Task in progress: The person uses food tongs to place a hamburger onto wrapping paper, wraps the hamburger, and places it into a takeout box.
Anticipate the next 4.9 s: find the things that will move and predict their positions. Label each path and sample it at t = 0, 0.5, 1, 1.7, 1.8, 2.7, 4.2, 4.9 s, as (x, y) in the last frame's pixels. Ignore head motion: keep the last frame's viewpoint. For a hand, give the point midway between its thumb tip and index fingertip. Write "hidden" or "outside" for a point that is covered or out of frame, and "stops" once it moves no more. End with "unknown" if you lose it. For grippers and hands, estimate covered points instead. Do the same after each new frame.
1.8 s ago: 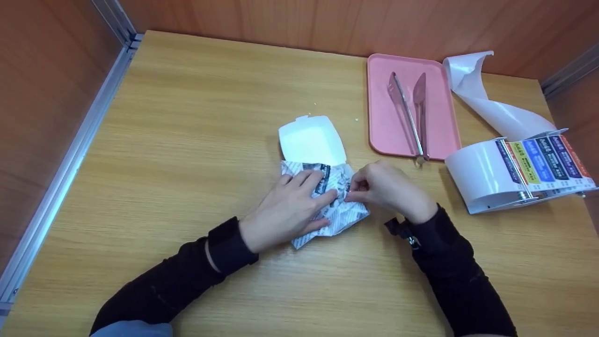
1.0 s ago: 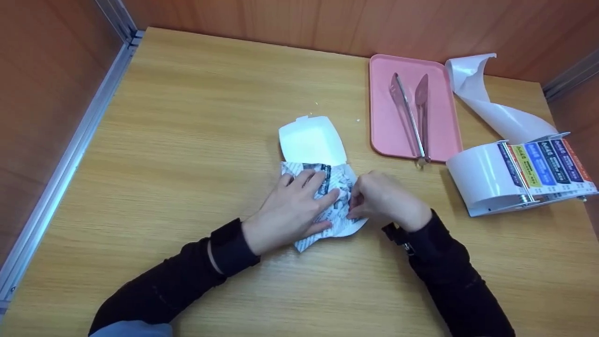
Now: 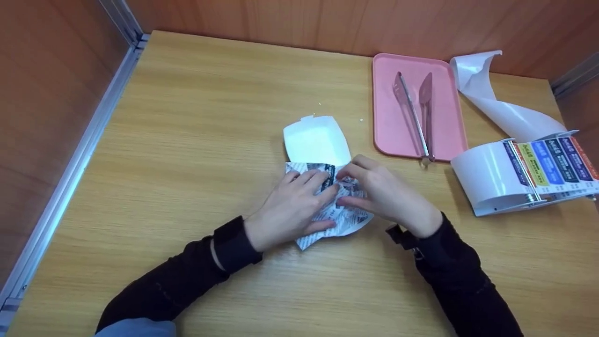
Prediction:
hamburger takeout box: (318, 161) (325, 158) (336, 158) (336, 157) (336, 157) (336, 157) (335, 162) (337, 164)
hamburger wrapped in printed paper: (329, 205) (323, 198) (320, 194) (325, 192) (325, 193) (323, 193) (325, 199) (326, 199)
left hand: (332, 206) (301, 203) (286, 223) (305, 212) (305, 211) (288, 158) (307, 183) (309, 183)
right hand: (336, 192) (329, 190) (330, 187) (330, 190) (330, 191) (328, 202) (327, 199) (324, 199)

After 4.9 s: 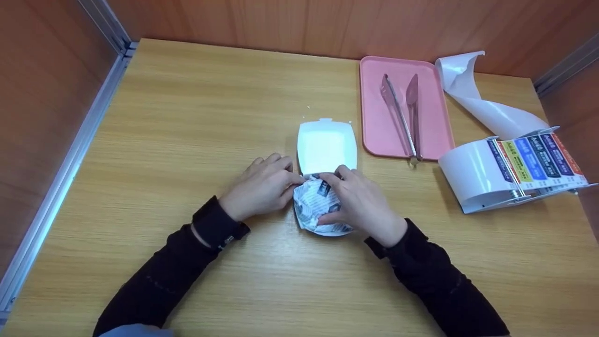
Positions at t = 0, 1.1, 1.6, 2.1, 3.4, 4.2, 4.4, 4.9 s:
hamburger takeout box: (327, 167) (325, 167) (324, 168) (324, 168) (320, 160) (319, 154) stops
hamburger wrapped in printed paper: (317, 201) (329, 203) (334, 205) (332, 204) (327, 192) (317, 186) stops
left hand: (299, 186) (298, 193) (301, 196) (302, 196) (288, 189) (294, 196) (294, 203) (297, 197)
right hand: (315, 201) (337, 215) (343, 208) (342, 203) (334, 199) (320, 209) stops

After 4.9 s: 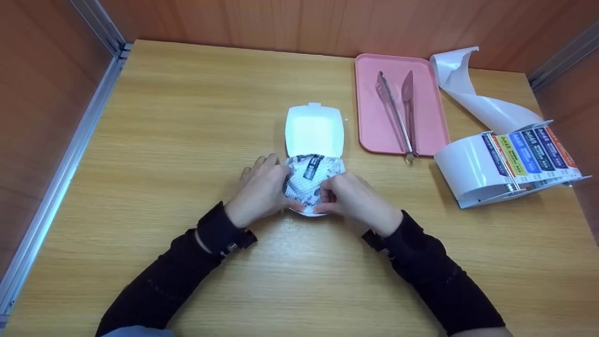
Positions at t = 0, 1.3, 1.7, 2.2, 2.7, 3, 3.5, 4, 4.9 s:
hamburger takeout box: (314, 152) (321, 145) (321, 144) (321, 145) (317, 142) (316, 142) (320, 143) (319, 173) (315, 176)
left hand: (293, 195) (277, 138) (287, 127) (291, 127) (287, 107) (280, 99) (288, 104) (308, 169) (306, 187)
right hand: (317, 211) (335, 167) (345, 191) (345, 199) (343, 195) (344, 195) (349, 189) (348, 187) (316, 181)

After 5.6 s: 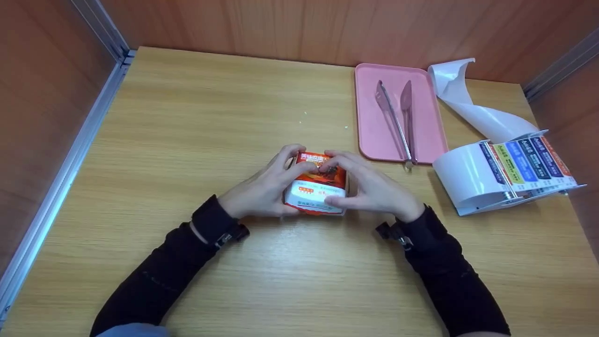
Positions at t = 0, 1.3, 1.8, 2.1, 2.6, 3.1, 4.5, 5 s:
hamburger takeout box: (315, 184) (317, 177) (317, 178) (318, 174) (321, 172) stops
left hand: (306, 191) (307, 170) (309, 170) (307, 166) (312, 168) stops
right hand: (319, 187) (319, 177) (319, 181) (313, 191) (319, 186) (330, 173) (327, 181) (321, 186)

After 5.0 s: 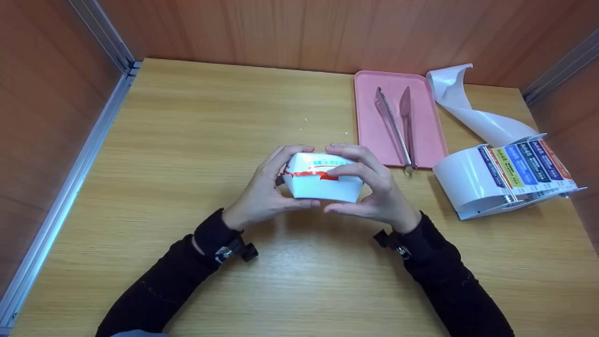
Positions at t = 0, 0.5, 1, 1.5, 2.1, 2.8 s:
hamburger takeout box: (324, 176) (321, 176) (319, 173) (321, 166) (312, 156) (307, 155)
left hand: (313, 177) (313, 177) (308, 175) (294, 155) (289, 154) (289, 161)
right hand: (322, 191) (324, 189) (330, 174) (333, 171) (327, 168) (322, 166)

